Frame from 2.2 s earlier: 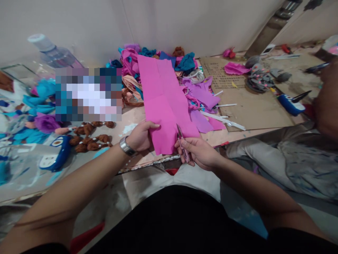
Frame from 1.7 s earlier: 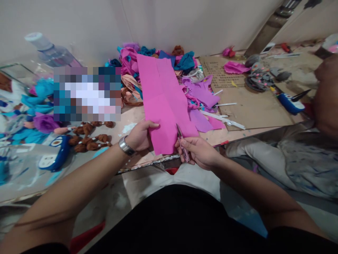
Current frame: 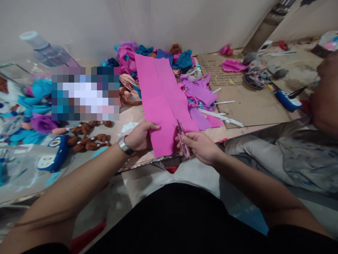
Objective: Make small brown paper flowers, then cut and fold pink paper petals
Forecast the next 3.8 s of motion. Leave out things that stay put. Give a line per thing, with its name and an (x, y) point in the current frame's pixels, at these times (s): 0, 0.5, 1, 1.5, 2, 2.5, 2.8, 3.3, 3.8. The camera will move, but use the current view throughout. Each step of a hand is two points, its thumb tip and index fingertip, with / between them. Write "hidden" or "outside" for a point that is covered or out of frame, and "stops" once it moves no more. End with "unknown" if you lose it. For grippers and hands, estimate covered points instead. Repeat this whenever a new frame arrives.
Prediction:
left hand: (160, 128)/(167, 125) (161, 129)/(168, 128) (160, 129)/(169, 126) (162, 125)/(169, 125) (163, 121)/(171, 125) (165, 123)/(172, 125) stops
right hand: (178, 137)/(176, 141) (176, 135)/(175, 141) (175, 135)/(175, 143) (178, 134)/(175, 140) (177, 133)/(174, 141) (178, 131)/(174, 141) (178, 131)/(173, 140) (175, 131)/(174, 142) (180, 129)/(175, 140)

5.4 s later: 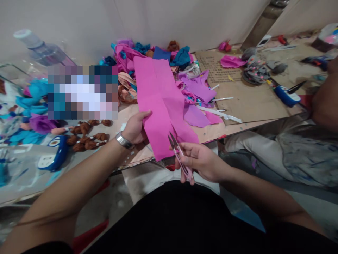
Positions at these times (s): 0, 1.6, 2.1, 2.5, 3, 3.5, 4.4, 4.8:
pink crepe paper sheet: (161, 108) (168, 113) (168, 114) (168, 114) (172, 114) stops
pink-handled thread snips: (180, 156) (184, 138) (187, 138) (186, 138) (186, 140) stops
left hand: (154, 112)/(157, 112) (159, 118)/(156, 118) unknown
right hand: (177, 159)/(174, 154) (183, 137)/(182, 133) (184, 136)/(187, 134) (183, 137)/(181, 138) (185, 139)/(181, 143) (183, 138)/(181, 145) (183, 139)/(181, 145) (185, 142)/(180, 141)

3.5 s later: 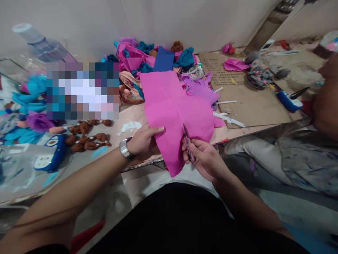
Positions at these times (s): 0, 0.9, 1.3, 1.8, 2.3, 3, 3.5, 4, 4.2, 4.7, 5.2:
left hand: (168, 128)/(167, 125) (166, 123)/(167, 121) (163, 119)/(163, 120) (166, 123)/(167, 121) (166, 123)/(169, 121) (165, 124)/(167, 122) (162, 114)/(165, 116) (163, 115)/(162, 116) (162, 115)/(163, 118) (165, 118)/(164, 120) (163, 119)/(163, 119)

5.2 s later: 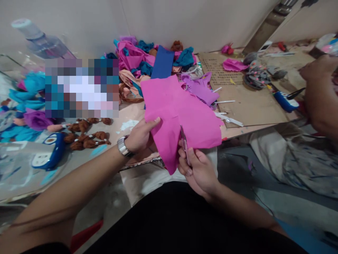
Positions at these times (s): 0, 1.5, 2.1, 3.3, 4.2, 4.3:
pink-handled thread snips: (185, 145) (205, 146) (195, 148) (191, 148) stops
right hand: (186, 145)/(178, 145) (192, 146)/(189, 150) (186, 150)/(191, 154) (182, 151)/(185, 153) (192, 142)/(180, 150) (191, 142)/(180, 148)

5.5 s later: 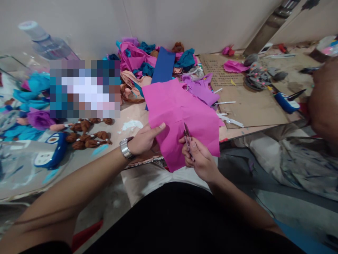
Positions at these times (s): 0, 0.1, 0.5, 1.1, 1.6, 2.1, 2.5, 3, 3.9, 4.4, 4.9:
left hand: (167, 122)/(167, 128) (167, 122)/(167, 129) (167, 122)/(168, 128) (167, 123)/(169, 128) (167, 123)/(166, 132) (167, 123)/(167, 130) (165, 119)/(170, 122) (162, 115)/(166, 116) (166, 116)/(167, 122) (167, 116)/(167, 122) (161, 113)/(165, 114)

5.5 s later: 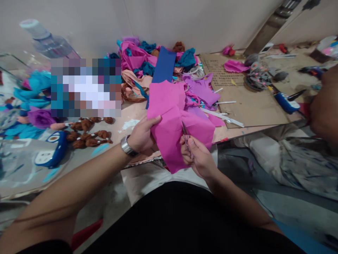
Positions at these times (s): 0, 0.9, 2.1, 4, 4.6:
left hand: (165, 116)/(163, 114) (166, 118)/(165, 116) (161, 112)/(163, 116) (163, 125)/(163, 126) (158, 109)/(163, 112)

